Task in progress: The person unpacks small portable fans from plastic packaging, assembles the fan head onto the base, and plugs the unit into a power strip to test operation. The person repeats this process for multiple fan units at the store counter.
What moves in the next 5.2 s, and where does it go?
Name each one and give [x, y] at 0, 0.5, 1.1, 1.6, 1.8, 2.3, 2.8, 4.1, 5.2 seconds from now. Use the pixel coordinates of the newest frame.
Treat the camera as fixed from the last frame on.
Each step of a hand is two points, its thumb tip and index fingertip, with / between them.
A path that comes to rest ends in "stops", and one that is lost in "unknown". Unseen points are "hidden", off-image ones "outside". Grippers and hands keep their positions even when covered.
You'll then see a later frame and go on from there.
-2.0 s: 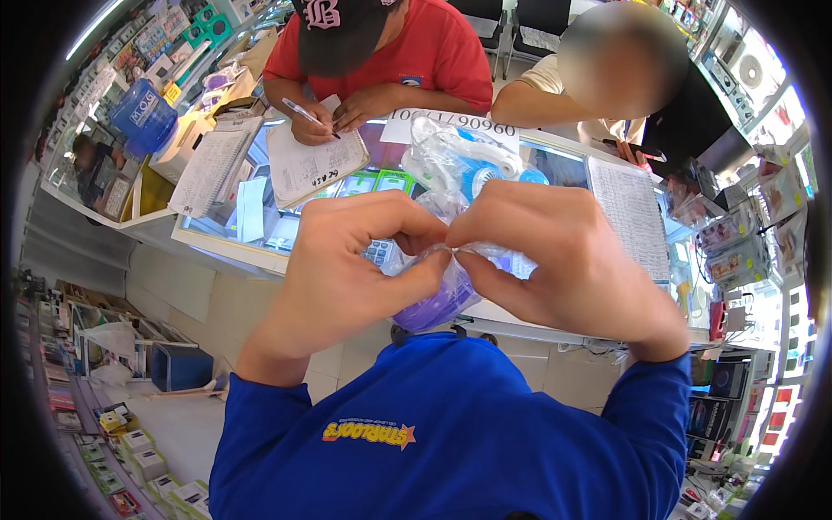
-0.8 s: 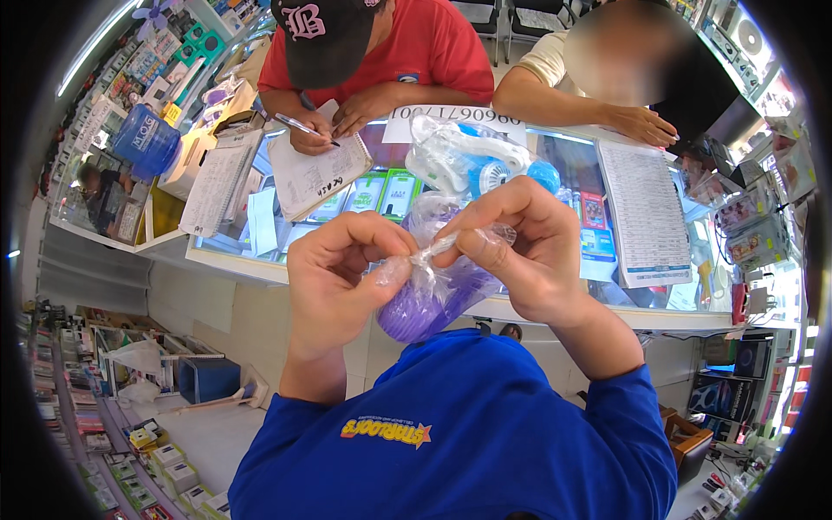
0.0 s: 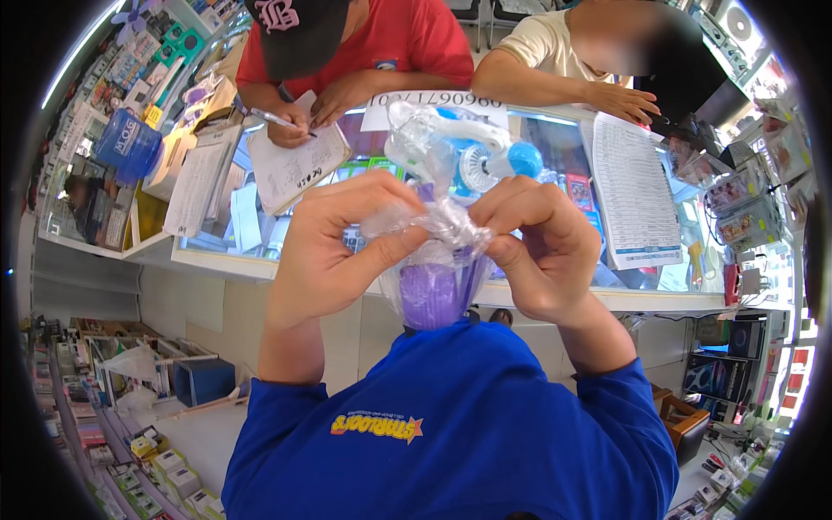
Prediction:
purple and white clip fan: [438, 260] [547, 236] [525, 246] [511, 245] [506, 253] [503, 236] [572, 220] [737, 248] [687, 366]
clear plastic bag: [435, 250] [535, 253] [504, 251] [493, 255] [493, 265] [492, 248] [466, 231] [430, 219] [430, 219]
purple fan blades: [430, 296] hidden hidden [519, 283] [517, 296] [512, 273] [529, 250] [570, 244] [565, 242]
left hand: [415, 229]/[408, 233] [489, 264]/[503, 203] [467, 212]/[461, 205] [424, 196]/[429, 202] [402, 262]/[413, 231] [414, 224]/[420, 220] [354, 198]/[366, 198] [558, 234]/[568, 195] [651, 369]/[667, 318]
right hand: [477, 242]/[492, 232] [621, 187]/[611, 185] [592, 270]/[603, 240] [604, 277]/[598, 276] [595, 288]/[584, 287] [563, 268]/[570, 221] [617, 248]/[634, 219] [744, 284]/[769, 259] [709, 406]/[725, 365]

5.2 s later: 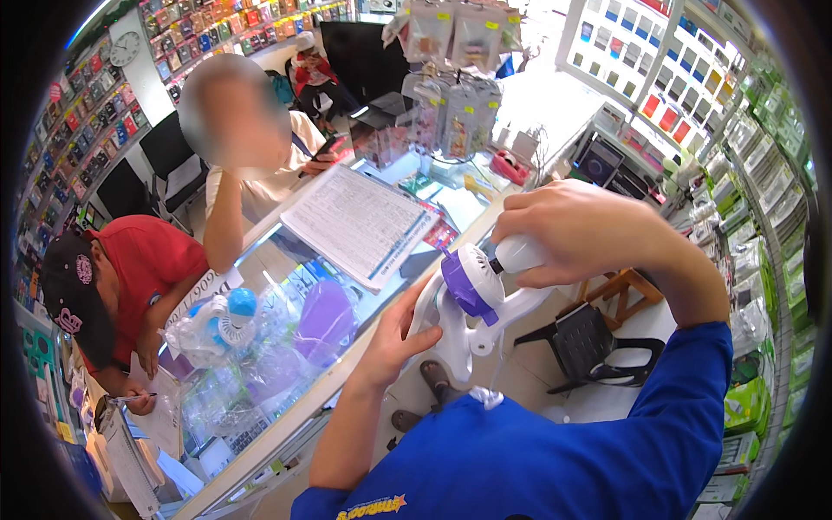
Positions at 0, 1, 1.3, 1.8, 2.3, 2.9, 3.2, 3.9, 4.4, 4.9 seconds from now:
purple and white clip fan: [478, 292] [435, 64] [396, 74] [441, 141] [482, 153] [463, 164] [458, 169] [444, 177] [451, 154] [451, 152]
left hand: [440, 335]/[438, 278] [476, 145]/[444, 101] [422, 151]/[414, 98] [488, 200]/[464, 170] [528, 186]/[493, 164] [509, 203]/[483, 178] [503, 206]/[474, 185] [488, 224]/[463, 206] [490, 215]/[468, 199] [490, 213]/[468, 195]
right hand: [538, 287]/[511, 249] [540, 285]/[527, 295] [550, 182]/[543, 173] [498, 112]/[489, 107] [487, 124]/[485, 124] [483, 131]/[480, 133] [488, 132]/[483, 135] [516, 133]/[502, 133] [495, 141]/[491, 140] [493, 139]/[489, 138]

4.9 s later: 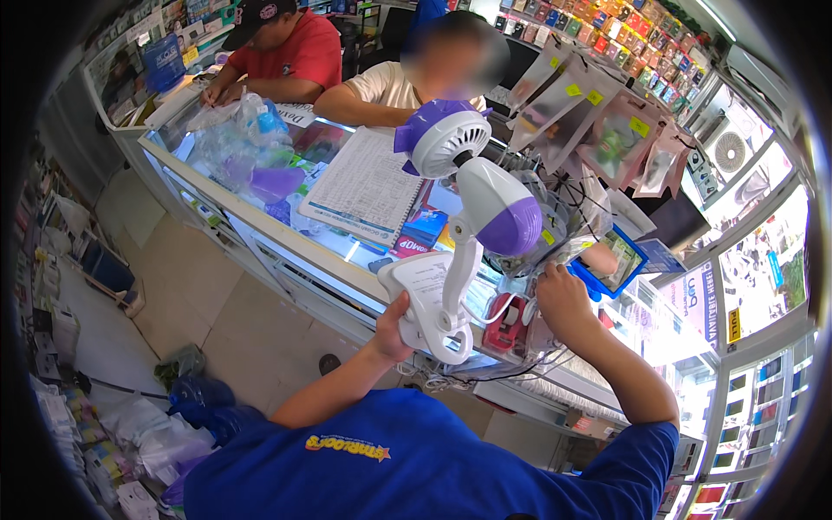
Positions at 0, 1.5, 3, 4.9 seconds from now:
purple and white clip fan: [465, 224] [456, 227] [403, 229] [290, 133]
left hand: [399, 292]/[432, 272] [401, 278]/[451, 272] [381, 281]/[441, 272] [234, 175]/[239, 139]
right hand: [547, 293]/[548, 288] [547, 295]/[545, 288] [560, 296]/[550, 282] [309, 112]/[325, 93]

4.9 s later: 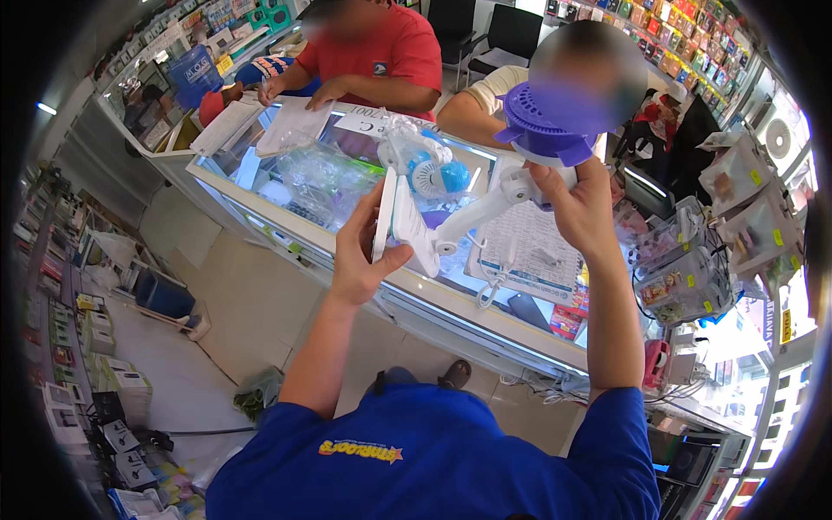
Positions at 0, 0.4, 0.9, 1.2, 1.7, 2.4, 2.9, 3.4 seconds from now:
purple and white clip fan: [494, 195] [433, 179] [416, 153] [432, 138] [361, 138] [350, 137] [350, 142] [433, 201]
left hand: [410, 248]/[387, 185] [383, 226]/[377, 150] [377, 201]/[371, 125] [393, 187]/[386, 136] [314, 173]/[422, 158] [296, 219]/[347, 171] [304, 206]/[355, 173] [369, 268]/[373, 178]
right hand: [531, 175]/[534, 141] [466, 179]/[466, 144] [458, 193]/[482, 129] [465, 279]/[478, 248] [400, 276]/[406, 261] [395, 364]/[391, 354] [388, 266]/[396, 249] [456, 234]/[455, 222]

